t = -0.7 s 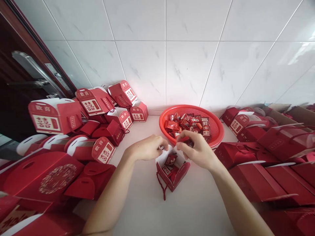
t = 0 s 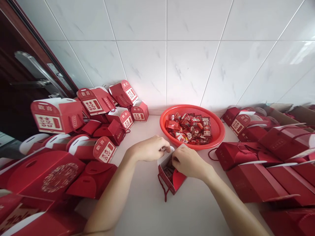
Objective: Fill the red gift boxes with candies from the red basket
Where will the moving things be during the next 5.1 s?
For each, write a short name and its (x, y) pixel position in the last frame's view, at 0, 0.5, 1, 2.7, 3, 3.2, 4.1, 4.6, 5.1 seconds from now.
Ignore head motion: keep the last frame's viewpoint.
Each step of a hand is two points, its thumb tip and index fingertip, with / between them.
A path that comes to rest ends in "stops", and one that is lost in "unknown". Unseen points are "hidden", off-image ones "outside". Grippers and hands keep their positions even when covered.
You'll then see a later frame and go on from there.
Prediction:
red gift box with cord handles: (172, 174) (173, 174) (174, 174) hidden hidden (178, 171) (177, 170) (177, 173) (176, 179)
handful of red wrapped candies: (179, 153) (177, 156) (181, 147) (174, 168) stops
left hand: (162, 152)/(168, 156) (162, 151)/(170, 155) (166, 157)/(167, 158) unknown
right hand: (177, 160)/(177, 165) (177, 159)/(179, 164) (178, 145)/(176, 147) (182, 166)/(182, 173) (180, 166)/(180, 171) (186, 166)/(187, 173) (191, 163)/(187, 161) (190, 162)/(184, 160) (192, 162)/(186, 165)

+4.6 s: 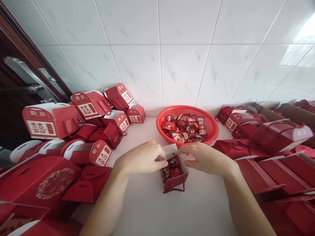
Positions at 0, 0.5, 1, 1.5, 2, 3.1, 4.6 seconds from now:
red gift box with cord handles: (174, 172) (173, 178) (174, 176) (172, 177) (174, 171) (170, 170) (165, 177)
left hand: (165, 163)/(158, 173) (168, 169)/(169, 173) (164, 169)/(169, 172) (168, 174)/(170, 177) (163, 175)/(169, 173) (157, 161)/(164, 154) (155, 173)/(156, 170)
right hand: (186, 161)/(180, 159) (188, 161)/(183, 164) (190, 161)/(184, 163) (188, 161)/(182, 164) (188, 158)/(178, 156) (183, 160)/(176, 154) (176, 165)/(173, 160)

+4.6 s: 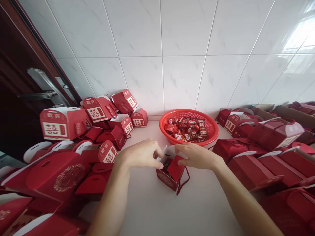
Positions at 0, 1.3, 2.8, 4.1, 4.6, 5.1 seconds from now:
red gift box with cord handles: (170, 172) (173, 172) (174, 169) (175, 169) stops
left hand: (162, 167)/(162, 165) (170, 178)/(170, 170) (173, 161)/(167, 156) (173, 159)/(168, 155) (175, 159)/(168, 156) (175, 159)/(176, 150)
right hand: (180, 161)/(177, 157) (180, 165)/(180, 159) (186, 161)/(183, 165) (185, 162)/(183, 166) (187, 163)/(187, 168) (190, 160)/(191, 161)

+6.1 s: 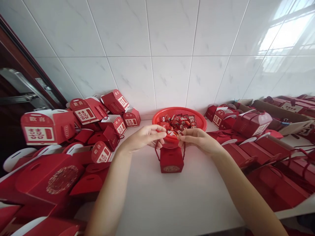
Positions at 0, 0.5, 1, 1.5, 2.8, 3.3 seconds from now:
red gift box with cord handles: (171, 159) (175, 155) (177, 157) (177, 157) (174, 157) (172, 145)
left hand: (170, 134)/(167, 134) (169, 127)/(173, 117) (181, 143)/(174, 121) (171, 150)/(168, 150) (173, 158)/(168, 152) (172, 140)/(172, 133)
right hand: (179, 138)/(182, 142) (169, 137)/(182, 134) (176, 136)/(183, 139) (172, 140)/(174, 143) (166, 138)/(171, 139) (174, 124)/(179, 127)

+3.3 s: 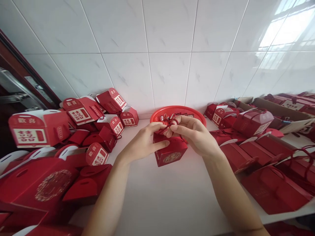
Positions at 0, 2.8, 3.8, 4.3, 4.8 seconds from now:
left hand: (170, 142)/(170, 134) outside outside outside (155, 155)/(160, 149)

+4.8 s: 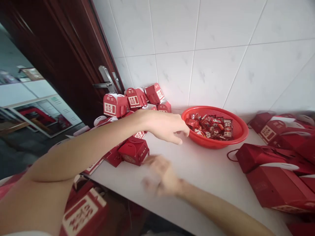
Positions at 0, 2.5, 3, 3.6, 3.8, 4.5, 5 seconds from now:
red gift box with gold emblem: (134, 150) (134, 150) (157, 147) (164, 151) (165, 150) (174, 143) (182, 139)
left hand: (182, 140)/(187, 137) (128, 180)/(132, 183) (137, 169)/(140, 169) (128, 182)/(131, 184) (132, 177)/(135, 179) (161, 142)/(162, 138) (179, 135)/(172, 143)
right hand: (140, 180)/(138, 169) (139, 144)/(141, 138) (165, 135)/(166, 139) (171, 142)/(173, 147) (171, 142)/(173, 147) (184, 138)/(185, 141) (192, 135)/(190, 137)

